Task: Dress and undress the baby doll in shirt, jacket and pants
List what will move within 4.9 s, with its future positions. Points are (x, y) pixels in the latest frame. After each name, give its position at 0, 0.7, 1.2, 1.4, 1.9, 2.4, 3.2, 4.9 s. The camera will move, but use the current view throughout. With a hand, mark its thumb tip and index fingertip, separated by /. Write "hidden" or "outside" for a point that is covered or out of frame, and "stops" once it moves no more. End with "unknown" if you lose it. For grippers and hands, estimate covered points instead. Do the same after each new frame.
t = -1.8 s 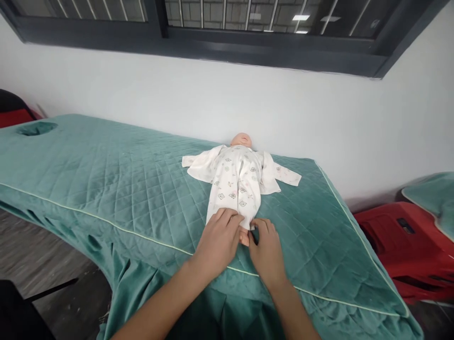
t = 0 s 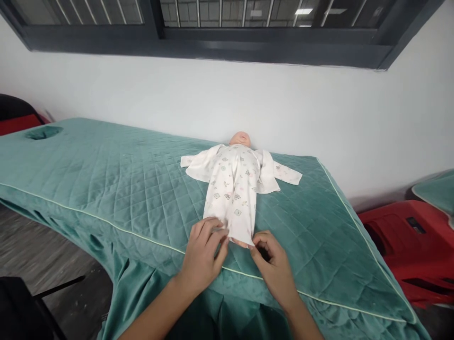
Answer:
left hand: (224, 239)/(229, 234) (205, 238)/(209, 237) (195, 213)/(197, 212) (197, 193)/(200, 193) (214, 184)/(219, 177) (211, 178)/(215, 176) (225, 187)/(231, 178) (228, 183)/(228, 181)
right hand: (251, 243)/(253, 247) (249, 239)/(247, 239) (251, 241)/(252, 247) (249, 240)/(247, 247) (262, 164)/(261, 166) (255, 157)/(257, 160) (254, 185)/(251, 180) unknown

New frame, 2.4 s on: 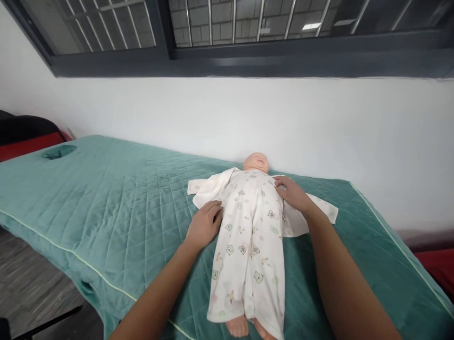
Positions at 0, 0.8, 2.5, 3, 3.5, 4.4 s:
white patterned baby pants: (249, 238) (253, 238) (256, 223) (256, 231) (254, 231) (253, 234)
left hand: (222, 212)/(226, 208) (239, 227)/(246, 214) (242, 221)/(243, 215) (235, 224)/(238, 219) (224, 229)/(230, 232) (224, 235)/(232, 235)
right hand: (275, 186)/(277, 189) (276, 225)/(271, 216) unknown

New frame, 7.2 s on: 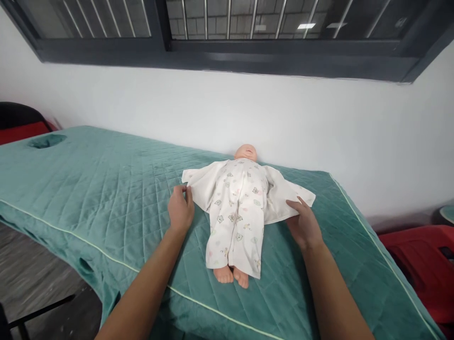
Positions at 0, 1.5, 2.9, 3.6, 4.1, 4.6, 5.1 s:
left hand: (189, 187)/(188, 188) (236, 201)/(246, 197) (244, 161)/(246, 157) (247, 155)/(248, 156) (246, 161)/(247, 158) (246, 159)/(246, 155) (245, 162)/(246, 154)
right hand: (286, 200)/(289, 194) (250, 197)/(248, 198) (252, 161)/(251, 162) (253, 157)/(252, 157) (251, 162)/(248, 160) (246, 164)/(248, 162) (245, 164)/(248, 161)

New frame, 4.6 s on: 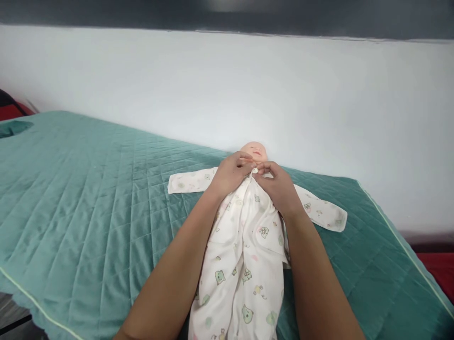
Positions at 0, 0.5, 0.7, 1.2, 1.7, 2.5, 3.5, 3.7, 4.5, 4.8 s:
left hand: (254, 166)/(254, 160) (253, 170)/(254, 159) (248, 169)/(255, 164) (247, 168)/(260, 169) (245, 167)/(255, 169) (244, 179)/(250, 179) (254, 182)/(255, 185) (252, 183)/(253, 186) (251, 185)/(253, 181) (248, 185)/(251, 180)
right hand: (254, 174)/(257, 170) (253, 174)/(257, 168) (254, 174)/(255, 169) (260, 173)/(256, 173) (258, 176)/(248, 173) (263, 190)/(262, 189) (259, 186)/(259, 183) (257, 187)/(258, 183) (250, 193)/(253, 182) (249, 198)/(252, 183)

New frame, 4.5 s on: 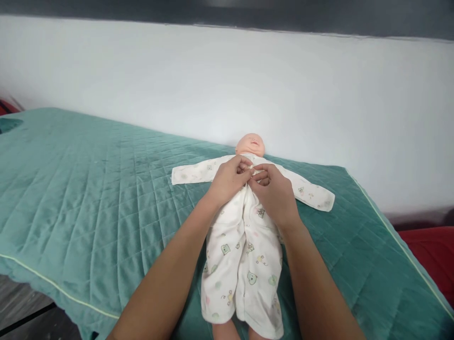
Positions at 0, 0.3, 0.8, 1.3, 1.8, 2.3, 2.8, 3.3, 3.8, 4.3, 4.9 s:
left hand: (252, 171)/(253, 167) (248, 172)/(251, 167) (248, 172)/(251, 168) (248, 176)/(248, 178) (249, 195)/(246, 198) (259, 190)/(255, 194) (257, 193)/(252, 194) (254, 193)/(250, 194) (255, 198)/(251, 195) (245, 198)/(250, 196) (246, 197)/(250, 195)
right hand: (251, 179)/(253, 169) (250, 183)/(252, 169) (260, 179)/(256, 187) (255, 193)/(266, 197) (262, 194)/(267, 203) (263, 181)/(264, 191) (260, 186)/(258, 202) (253, 194)/(256, 193) (249, 198)/(256, 194) stops

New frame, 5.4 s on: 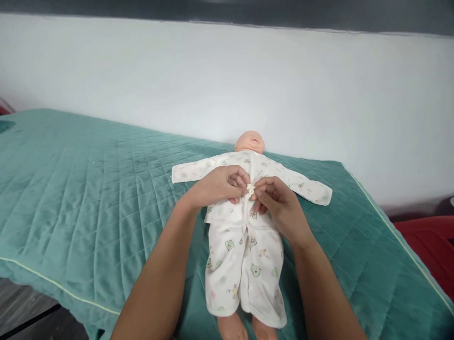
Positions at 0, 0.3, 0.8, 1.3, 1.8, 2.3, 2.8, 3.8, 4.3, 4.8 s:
white patterned baby jacket: (250, 188) (251, 187) (251, 187) (248, 186) (247, 181) (247, 180) (247, 180) (246, 179) (249, 197) (249, 197)
left hand: (243, 195)/(250, 185) (249, 192)/(253, 185) (250, 189)/(249, 193) (214, 172)/(218, 170) (183, 180)/(178, 165) (173, 176)/(176, 159) (171, 176)/(176, 162) (209, 220)/(209, 218) (197, 273)/(207, 265) (211, 305)/(221, 299)
right hand: (255, 188)/(257, 187) (273, 180)/(274, 181) (261, 187)/(261, 173) (274, 182)/(277, 173) (281, 243)/(283, 227) (284, 234)/(278, 218) (288, 240)/(280, 226) (314, 197)/(322, 191) (289, 281)/(282, 272) (251, 315)/(234, 312)

